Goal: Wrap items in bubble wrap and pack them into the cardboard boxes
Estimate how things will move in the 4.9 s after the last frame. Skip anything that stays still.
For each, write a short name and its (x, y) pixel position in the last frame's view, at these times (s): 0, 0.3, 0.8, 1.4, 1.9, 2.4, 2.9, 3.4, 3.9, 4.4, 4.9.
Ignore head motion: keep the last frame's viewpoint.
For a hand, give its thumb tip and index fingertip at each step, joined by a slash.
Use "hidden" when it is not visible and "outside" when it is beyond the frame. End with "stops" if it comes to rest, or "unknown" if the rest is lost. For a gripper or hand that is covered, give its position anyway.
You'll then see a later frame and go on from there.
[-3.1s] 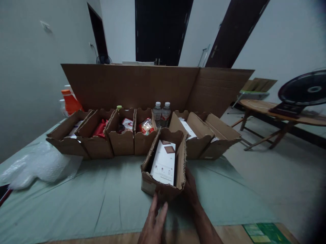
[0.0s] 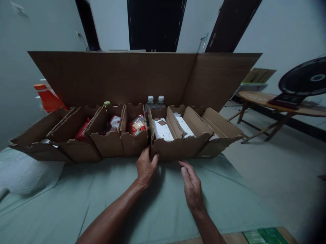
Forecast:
cardboard bin with a white product box: (165, 136) (162, 135) (157, 131) stops
cardboard bin with a clear and red snack bag: (135, 131) (135, 131) (135, 131) (135, 131) (135, 131) (135, 131) (135, 129) (135, 129) (135, 130) (138, 149) (152, 168)
left hand: (155, 154)/(152, 146) (155, 152)/(150, 147) (153, 154)/(150, 151) (133, 189)/(137, 183) (120, 197)/(127, 191) (120, 196)/(126, 191) (119, 197)/(126, 192) (119, 196)/(126, 192) (119, 196)/(126, 192) (116, 193)/(122, 189) (111, 194)/(112, 171)
right hand: (183, 168)/(178, 162) (178, 169)/(174, 166) (174, 170)/(172, 168) (173, 171)/(170, 169) (162, 165)/(160, 163) (137, 143)/(136, 134) (135, 138)/(132, 133) (137, 139)/(134, 139) (137, 141)/(135, 142) (143, 170)/(137, 171) unknown

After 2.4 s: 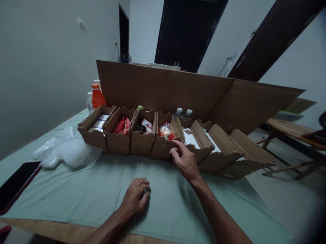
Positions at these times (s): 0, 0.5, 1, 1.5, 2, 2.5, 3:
cardboard bin with a clear and red snack bag: (165, 136) (165, 136) (165, 136) (165, 137) (170, 155) (181, 174) (193, 197)
left hand: (146, 193)/(151, 190) (145, 193)/(152, 190) (146, 192)/(151, 191) (145, 192)/(151, 190) (143, 189)/(149, 187) (142, 188)/(143, 168) (156, 194)/(153, 171)
right hand: (173, 149)/(170, 141) (167, 144)/(163, 139) (168, 145)/(164, 144) (169, 148)/(165, 148) (178, 174)/(170, 173) unknown

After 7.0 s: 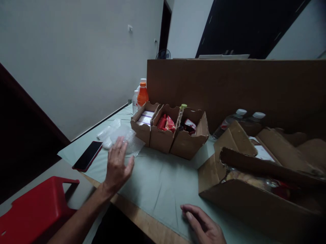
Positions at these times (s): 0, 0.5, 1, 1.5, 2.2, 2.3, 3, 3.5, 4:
bubble wrap sheet: (127, 141) (159, 185) (173, 202) (185, 209) (182, 208) (182, 208) (175, 205) (173, 202) (175, 193)
left hand: (131, 156)/(130, 141) outside/(186, 219) (165, 223)/(174, 209) (179, 223)/(187, 203) (153, 193)/(152, 187) (154, 193)/(151, 190) (165, 171)/(169, 159) (151, 228)/(168, 214) (163, 200)/(167, 185)
right hand: (183, 210)/(179, 207) (178, 199)/(174, 191) (199, 211)/(194, 202) (214, 230)/(207, 213) (222, 231)/(217, 218) (216, 222)/(213, 212) outside/(179, 224) (180, 240)/(175, 223) (180, 225)/(172, 208)

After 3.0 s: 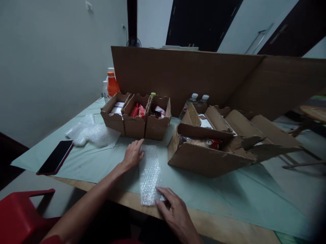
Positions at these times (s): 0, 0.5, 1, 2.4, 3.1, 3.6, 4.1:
cardboard bin with a clear and red snack bag: (206, 150) (206, 150) (206, 150) (206, 150) (206, 150) (211, 155) (211, 157)
bubble wrap sheet: (150, 175) (148, 172) (150, 166) (149, 167) (173, 192) (255, 145) (205, 145)
left hand: (141, 152)/(144, 141) (131, 197)/(144, 183) (141, 174)/(144, 162) (142, 172)/(140, 164) (167, 191)/(169, 184) (185, 158)/(193, 157) (181, 163)/(194, 162)
right hand: (157, 199)/(154, 187) (152, 196)/(150, 187) (155, 187)/(148, 178) (155, 174)/(151, 170) (173, 189)/(173, 191) (259, 149)/(249, 143) (215, 144)/(209, 146)

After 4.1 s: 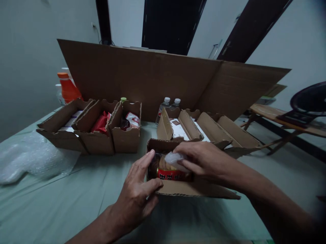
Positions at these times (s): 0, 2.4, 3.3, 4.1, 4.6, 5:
cardboard bin with a clear and red snack bag: (183, 169) (155, 174) (170, 176) (158, 150) (150, 134) (149, 129)
left hand: (149, 188)/(162, 186) (127, 188)/(120, 159) (144, 183)/(129, 165) (140, 166)/(140, 155) (138, 164)/(136, 156) (138, 165)/(136, 157)
right hand: (184, 158)/(179, 161) (178, 192)/(181, 188) (188, 191)/(184, 181) (164, 179)/(164, 177) (146, 163)/(144, 159) (146, 157)/(144, 152)

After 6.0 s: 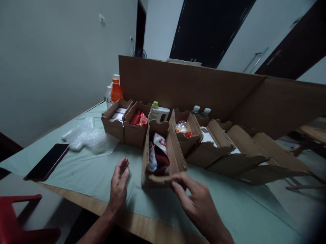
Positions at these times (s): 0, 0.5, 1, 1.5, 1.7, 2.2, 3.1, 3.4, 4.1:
cardboard bin with a maroon item and white packet: (161, 155) (188, 184) (186, 162) (187, 159) stops
bubble wrap sheet: hidden hidden (102, 140) (102, 140) (102, 140) (97, 138) (133, 194) (136, 188) (138, 191)
left hand: (128, 167)/(126, 159) (145, 183)/(141, 161) (155, 171)/(153, 156) (150, 184)/(148, 165) (129, 177)/(132, 166) (115, 148)/(111, 143) (148, 214)/(152, 203) (129, 194)/(136, 182) (121, 174)/(126, 174)
right hand: (175, 181)/(170, 183) (211, 228)/(217, 204) (195, 182)/(196, 175) (191, 184)/(192, 177) (193, 185)/(193, 176) (194, 184)/(193, 177) (194, 211)/(187, 203) (140, 200)/(132, 189) (159, 186)/(155, 182)

